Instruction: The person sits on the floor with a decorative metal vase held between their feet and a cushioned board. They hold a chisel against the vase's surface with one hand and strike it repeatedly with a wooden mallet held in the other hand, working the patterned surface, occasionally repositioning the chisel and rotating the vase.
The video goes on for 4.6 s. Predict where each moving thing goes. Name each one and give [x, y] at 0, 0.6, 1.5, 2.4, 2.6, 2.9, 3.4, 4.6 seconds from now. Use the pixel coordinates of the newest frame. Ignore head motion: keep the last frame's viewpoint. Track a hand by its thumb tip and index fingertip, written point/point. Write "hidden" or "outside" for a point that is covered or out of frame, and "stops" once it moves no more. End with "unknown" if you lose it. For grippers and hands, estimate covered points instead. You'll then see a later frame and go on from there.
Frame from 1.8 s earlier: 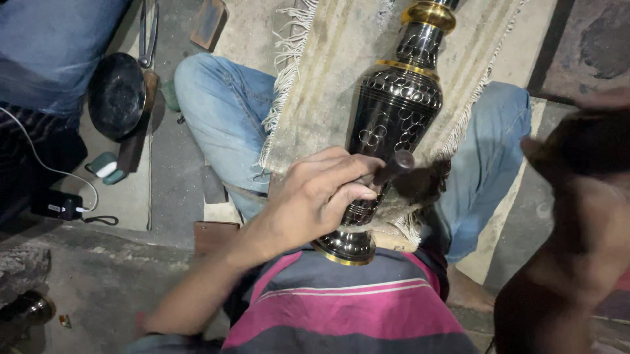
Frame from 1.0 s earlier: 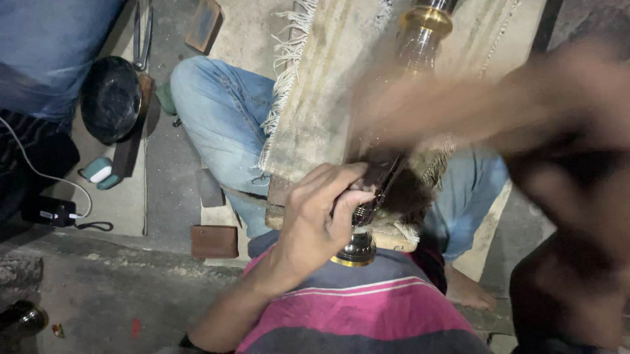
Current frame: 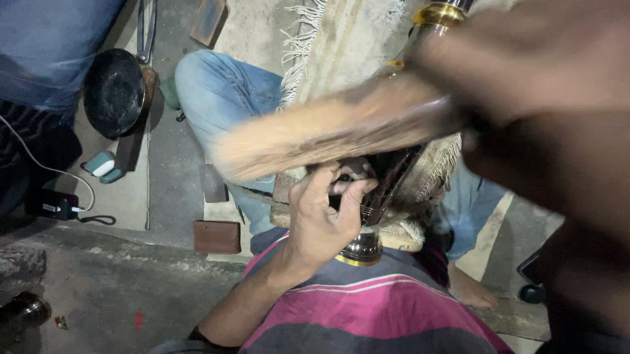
dark metal chisel: [354, 169] [395, 165] [422, 183] [439, 214] [435, 218] [429, 205] [393, 167] [339, 153]
wooden stick mallet: [359, 123] [456, 114] [597, 161] [596, 230] [533, 234] [594, 198] [561, 105] [280, 80]
left hand: [361, 180]/[355, 177] [375, 188]/[380, 165] [376, 197]/[409, 174] [381, 190]/[434, 197] [375, 191]/[435, 202] [357, 183]/[424, 182] [367, 187]/[374, 178] [366, 170]/[352, 158]
right hand: [449, 136]/[403, 59] [517, 144]/[514, 87] [513, 169]/[560, 155] [533, 189]/[570, 182] [528, 199]/[562, 194] [533, 190]/[561, 185] [511, 152]/[510, 96] [418, 112]/[416, 58]

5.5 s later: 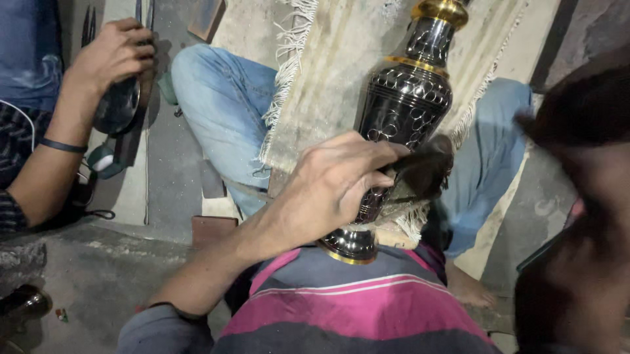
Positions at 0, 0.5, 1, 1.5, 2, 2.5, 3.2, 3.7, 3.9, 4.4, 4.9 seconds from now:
dark metal chisel: [413, 160] [435, 202] [447, 192] [441, 211] [422, 191] [361, 128] [349, 138] [391, 154] [430, 150] [448, 193] [451, 193]
wooden stick mallet: [591, 108] [577, 195] [602, 206] [625, 229] [581, 215] [609, 72] [395, 15] [491, 94] [572, 118] [581, 211] [582, 211]
left hand: [371, 177]/[395, 151] [374, 181]/[425, 180] [385, 178]/[437, 175] [385, 179]/[433, 190] [352, 177]/[413, 164] [364, 160]/[370, 133] [369, 155]/[356, 147] [380, 164]/[393, 134] [370, 168]/[415, 139] [368, 177]/[440, 171] [383, 175]/[448, 173]
right hand: [527, 149]/[538, 94] [528, 163]/[565, 145] [536, 175]/[573, 172] [585, 175]/[603, 174] [561, 180]/[593, 171] [526, 163]/[564, 121] [487, 97]/[460, 33] [525, 105]/[536, 62] [529, 136]/[556, 107] [540, 181]/[566, 185] [518, 181]/[557, 171]

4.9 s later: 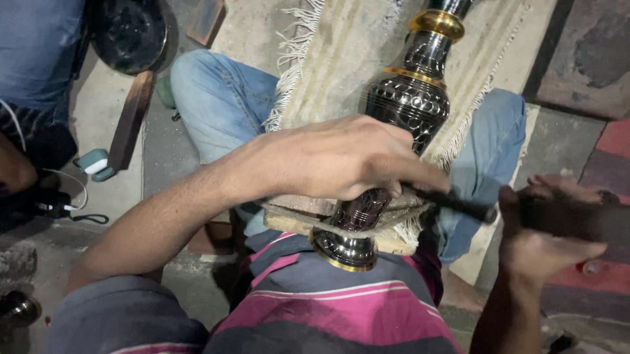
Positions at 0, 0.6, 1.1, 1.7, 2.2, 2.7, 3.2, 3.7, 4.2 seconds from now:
dark metal chisel: [451, 202] [445, 226] [404, 153] [365, 147] [399, 145] [446, 171] [454, 212] [440, 230] [420, 157]
wooden stick mallet: [576, 218] [560, 245] [579, 203] [452, 97] [481, 85] [591, 172] [524, 242] [564, 271] [521, 186]
left hand: [384, 183]/[448, 182] [393, 194]/[443, 200] [383, 163]/[411, 139] [378, 168]/[370, 147] [384, 169]/[386, 145] [387, 180]/[430, 161] [403, 189]/[453, 192] [400, 197]/[439, 209] [400, 183]/[420, 146]
right hand: [514, 188]/[552, 179] [549, 201]/[575, 206] [508, 181]/[551, 161] [494, 162]/[526, 85] [533, 129]/[521, 90] [519, 167]/[549, 163] [504, 205]/[535, 209] [514, 213]/[530, 215] [461, 199]/[496, 182]

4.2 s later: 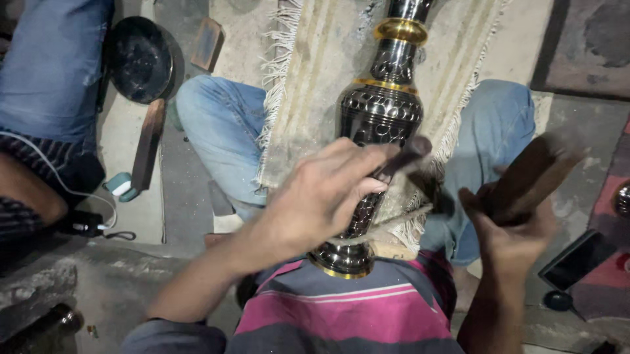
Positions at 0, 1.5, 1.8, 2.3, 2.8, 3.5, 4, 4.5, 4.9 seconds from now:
dark metal chisel: [400, 160] [318, 140] [389, 165] [414, 175] [425, 204] [305, 17] [311, 13] [306, 14] [329, 82]
wooden stick mallet: [529, 179] [546, 161] [531, 142] [570, 190] [503, 209] [417, 97] [451, 105] [447, 104] [525, 144]
black and gold engraved vase: [378, 126] [378, 126] [378, 126] [378, 126] [378, 126] [368, 134] [374, 134] [377, 130] [390, 128]
left hand: [383, 187]/[398, 149] [348, 172]/[341, 146] [375, 190]/[379, 154] [372, 194]/[407, 163] [383, 198]/[429, 184] [339, 40]/[311, 8] [347, 39]/[327, 11] [343, 37]/[329, 16] [352, 123]/[341, 87]
right hand: [466, 197]/[501, 177] [462, 182]/[534, 123] [442, 171]/[500, 135] [517, 195]/[554, 183] [485, 210]/[530, 196] [380, 149]/[430, 100] [403, 151]/[428, 97] [404, 152]/[431, 80] [420, 146]/[468, 121]

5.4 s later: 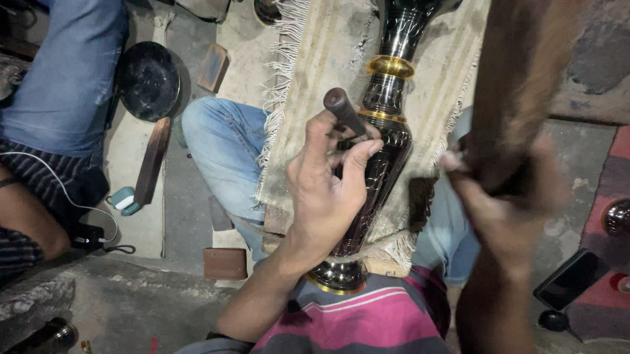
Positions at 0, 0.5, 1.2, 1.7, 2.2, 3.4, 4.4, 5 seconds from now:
dark metal chisel: [348, 116] [349, 114] [416, 116] [460, 165] [437, 146] hidden hidden hidden
wooden stick mallet: [517, 93] [397, 53] [619, 117] [559, 181] [531, 171] [374, 83] [394, 100] [440, 117]
left hand: [369, 142]/[349, 110] [369, 137]/[345, 109] [396, 149]/[403, 119] [395, 149]/[456, 141] [387, 154]/[422, 128] [355, 164]/[365, 160] [356, 161]/[356, 153] [367, 160]/[375, 146]
right hand: [447, 163]/[492, 140] [470, 87]/[464, 7] [531, 133]/[554, 98] [536, 195]/[598, 177] [510, 202]/[559, 178] [445, 119]/[433, 41] [513, 108]/[446, 30] [541, 107]/[533, 48]

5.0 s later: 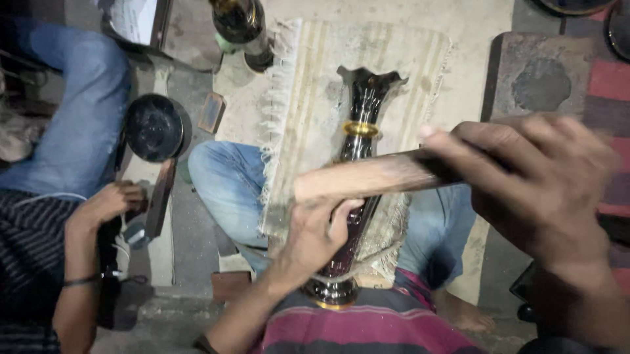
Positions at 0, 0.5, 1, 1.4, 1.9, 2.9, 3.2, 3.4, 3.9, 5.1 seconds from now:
dark metal chisel: hidden [393, 203] [395, 228] [352, 179] [351, 181] [359, 189] [361, 191] [363, 193] [407, 209] [354, 182]
wooden stick mallet: [394, 173] [556, 192] [464, 230] [455, 144] [359, 128] [328, 193] [374, 175] [433, 141] [480, 207] [441, 114]
left hand: [347, 200]/[351, 190] [366, 211]/[385, 196] [366, 214]/[390, 207] [347, 199]/[344, 174] [345, 196]/[343, 178] [338, 207]/[332, 203] [344, 203]/[345, 199] [350, 205]/[355, 188] [363, 214]/[390, 197] [347, 201]/[350, 177]
right hand: [462, 163]/[445, 133] [485, 199]/[518, 163] [475, 207]/[493, 197] [449, 197]/[474, 147] [428, 151]/[384, 131] [410, 217]/[351, 164] [451, 193]/[414, 150] [481, 182]/[474, 139] [474, 195]/[499, 176] [453, 158]/[441, 119]

